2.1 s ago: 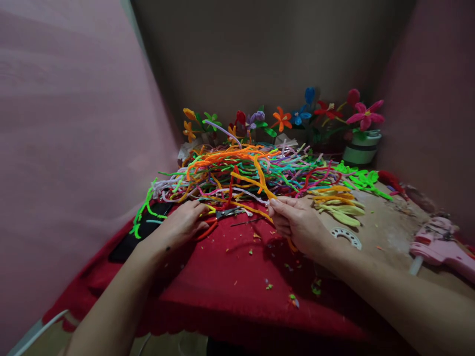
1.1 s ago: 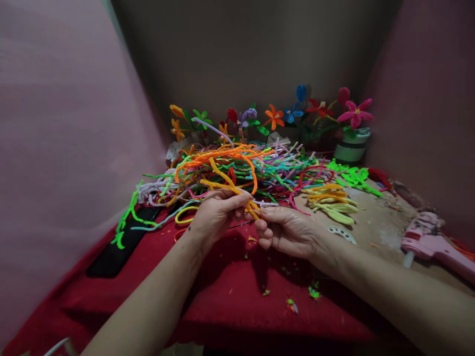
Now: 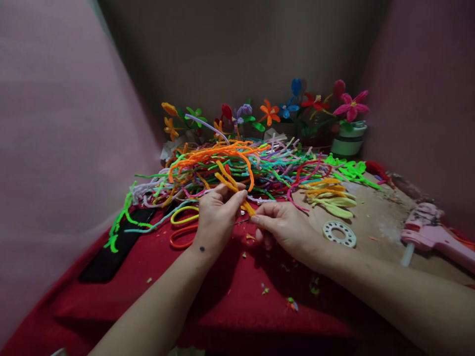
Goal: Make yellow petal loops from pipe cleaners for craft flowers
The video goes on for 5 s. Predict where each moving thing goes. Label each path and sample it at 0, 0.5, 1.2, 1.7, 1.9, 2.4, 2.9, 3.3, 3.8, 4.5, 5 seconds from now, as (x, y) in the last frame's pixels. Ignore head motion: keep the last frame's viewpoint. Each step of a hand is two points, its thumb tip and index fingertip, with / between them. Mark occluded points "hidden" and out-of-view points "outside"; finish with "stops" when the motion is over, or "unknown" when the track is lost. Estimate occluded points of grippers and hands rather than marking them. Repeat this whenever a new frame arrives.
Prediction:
yellow-orange pipe cleaner bunch: (237, 193) (237, 199) (236, 191) (240, 195) (240, 195) (241, 193) (242, 191) (244, 191) (243, 192) (244, 191) (248, 190)
scissors with red and yellow handles: (191, 224) (191, 224) (191, 224) (191, 224) (191, 224) (191, 224) (191, 224) (191, 224) (191, 224) (191, 224) (202, 225)
left hand: (248, 192)/(245, 193) (235, 183)/(227, 187) (250, 198)/(253, 203) (245, 187)/(239, 204) (240, 184)/(232, 202) (231, 177)/(237, 189) (234, 189)/(234, 194) (236, 190)/(235, 190) (238, 197)/(240, 201) (216, 190)/(222, 188) (183, 227)/(194, 221)
right hand: (250, 218)/(256, 229) (249, 226)/(257, 235) (250, 219)/(259, 229) (252, 222)/(259, 231) (251, 224)/(259, 232) (250, 218)/(258, 227) (253, 214)/(256, 220) (254, 214)/(256, 219) (254, 216)/(256, 222) (257, 215)/(257, 220) (258, 210)/(257, 217)

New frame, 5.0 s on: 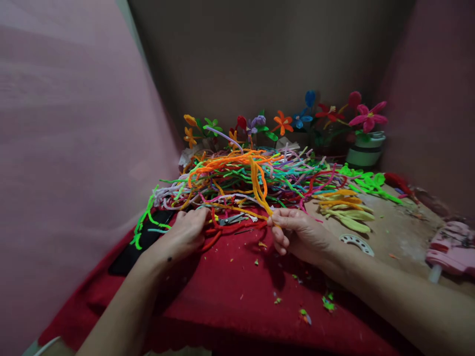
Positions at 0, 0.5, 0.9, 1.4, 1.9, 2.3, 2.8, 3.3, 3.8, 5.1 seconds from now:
yellow-orange pipe cleaner bunch: (262, 199) (263, 200) (271, 192) (271, 193) (271, 197) (269, 196) (268, 196) (267, 197) (257, 197) (261, 204)
scissors with red and yellow handles: (217, 229) (186, 223) (234, 213) (247, 202) (248, 204) (247, 206) (223, 209) (214, 235) (214, 224) (214, 224)
left hand: (199, 230)/(209, 225) (171, 222)/(182, 214) (224, 226)/(231, 206) (232, 212)/(237, 191) (234, 211)/(239, 193) (231, 213)/(236, 195) (215, 214)/(219, 194) (210, 238)/(219, 231) (252, 216)/(253, 217) (272, 206)/(266, 215)
right hand: (272, 219)/(271, 225) (272, 219)/(270, 225) (280, 216)/(277, 221) (283, 217)/(280, 220) (280, 218)/(279, 222) (280, 219)/(278, 223) (281, 220)/(279, 223) (279, 219)/(277, 224) (265, 220)/(267, 229) (267, 222)/(266, 227)

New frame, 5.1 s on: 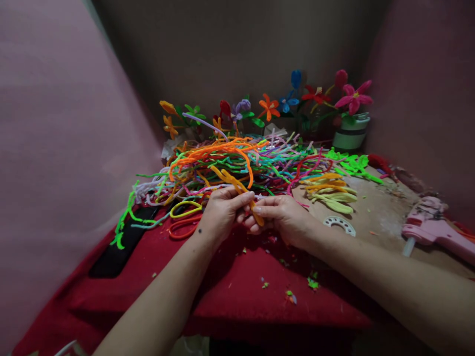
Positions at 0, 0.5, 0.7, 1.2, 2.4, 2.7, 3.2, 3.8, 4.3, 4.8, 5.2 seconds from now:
yellow-orange pipe cleaner bunch: (245, 194) (246, 195) (245, 194) (252, 195) (240, 225) (242, 214) (256, 208) (251, 201) (251, 206) (245, 197) (242, 202)
left hand: (257, 195)/(251, 204) (256, 196)/(252, 204) (255, 196)/(251, 205) (252, 203)/(256, 202) (246, 221)/(243, 236) (243, 208)/(240, 209) (254, 212)/(243, 228) (244, 202)/(243, 206) (240, 209)/(241, 217) (239, 204)/(238, 210) (238, 207)/(233, 213)
right hand: (252, 211)/(252, 216) (253, 211)/(252, 217) (254, 209)/(253, 215) (257, 207)/(254, 210) (256, 230)/(257, 238) (255, 217)/(249, 225) (255, 226)/(261, 241) (251, 211)/(253, 218) (259, 215)/(253, 219) (251, 210)/(250, 215) (252, 214)/(250, 220)

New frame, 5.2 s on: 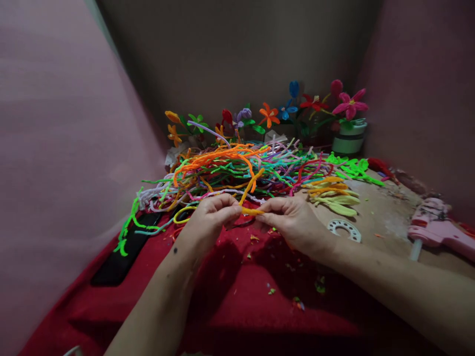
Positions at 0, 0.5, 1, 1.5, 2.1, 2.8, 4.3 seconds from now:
yellow-orange pipe cleaner bunch: (246, 205) (251, 214) (251, 218) (253, 214) (258, 210) (263, 221) (257, 223)
left hand: (243, 210)/(237, 216) (254, 220)/(248, 230) (248, 213)/(243, 223) (250, 210)/(248, 217) (256, 206)/(253, 210) (257, 204)/(257, 207) (255, 202)/(253, 208)
right hand: (257, 217)/(255, 223) (260, 216)/(250, 216) (254, 225)/(248, 230) (255, 221)/(253, 224) (255, 214)/(256, 218) (254, 219)/(254, 224) (255, 229)/(248, 227)

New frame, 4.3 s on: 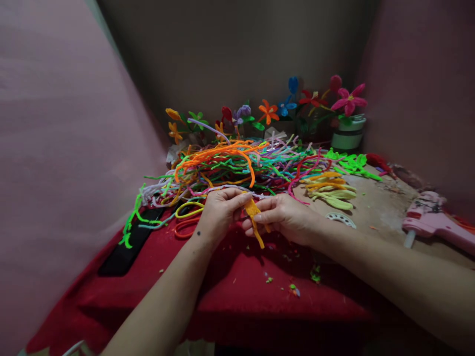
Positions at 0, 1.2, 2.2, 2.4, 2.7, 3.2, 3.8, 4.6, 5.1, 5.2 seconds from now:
yellow-orange pipe cleaner bunch: (255, 216) (265, 200) (278, 195) (277, 195) (277, 195) (276, 195) (267, 196) stops
left hand: (253, 195)/(251, 202) (258, 193)/(257, 200) (277, 215)/(273, 218) (251, 199)/(255, 194) (269, 208)/(275, 212) (275, 196)/(283, 202) (259, 202)/(261, 205) (265, 204)/(268, 202) (268, 199)/(259, 196) (270, 200)/(261, 198)
right hand: (253, 221)/(246, 219) (259, 192)/(260, 197) (270, 181)/(277, 184) (271, 181)/(276, 183) (268, 187)/(272, 187) (268, 190)/(272, 188) (267, 196)/(273, 202) (266, 195)/(268, 201) stops

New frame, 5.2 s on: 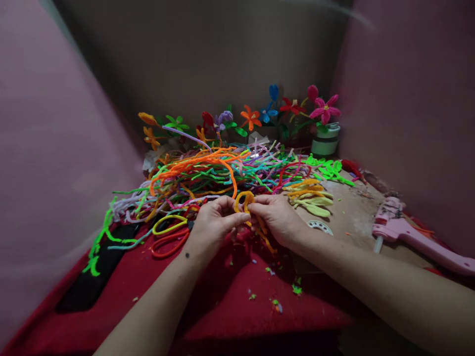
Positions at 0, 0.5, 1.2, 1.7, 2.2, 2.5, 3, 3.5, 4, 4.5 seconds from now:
yellow-orange pipe cleaner bunch: (248, 209) (248, 210) (250, 211) (251, 211) (251, 215) (250, 216) (253, 213) (237, 202) (243, 205) (243, 207)
left hand: (251, 216)/(243, 213) (246, 214)/(243, 218) (242, 220)/(251, 205) (243, 229)/(249, 214) (249, 228)/(250, 219) (249, 214)/(248, 219) (245, 214)/(245, 216) (236, 203)/(234, 208) (245, 210)/(243, 211) (246, 214)/(244, 213)
right hand: (247, 211)/(248, 215) (245, 211)/(241, 211) (244, 212)/(243, 209) (249, 209)/(248, 207) (246, 201)/(249, 208) (246, 197)/(249, 211) (248, 195)/(250, 210) (237, 215)/(246, 221) (243, 203)/(245, 205) (243, 209)/(242, 212)

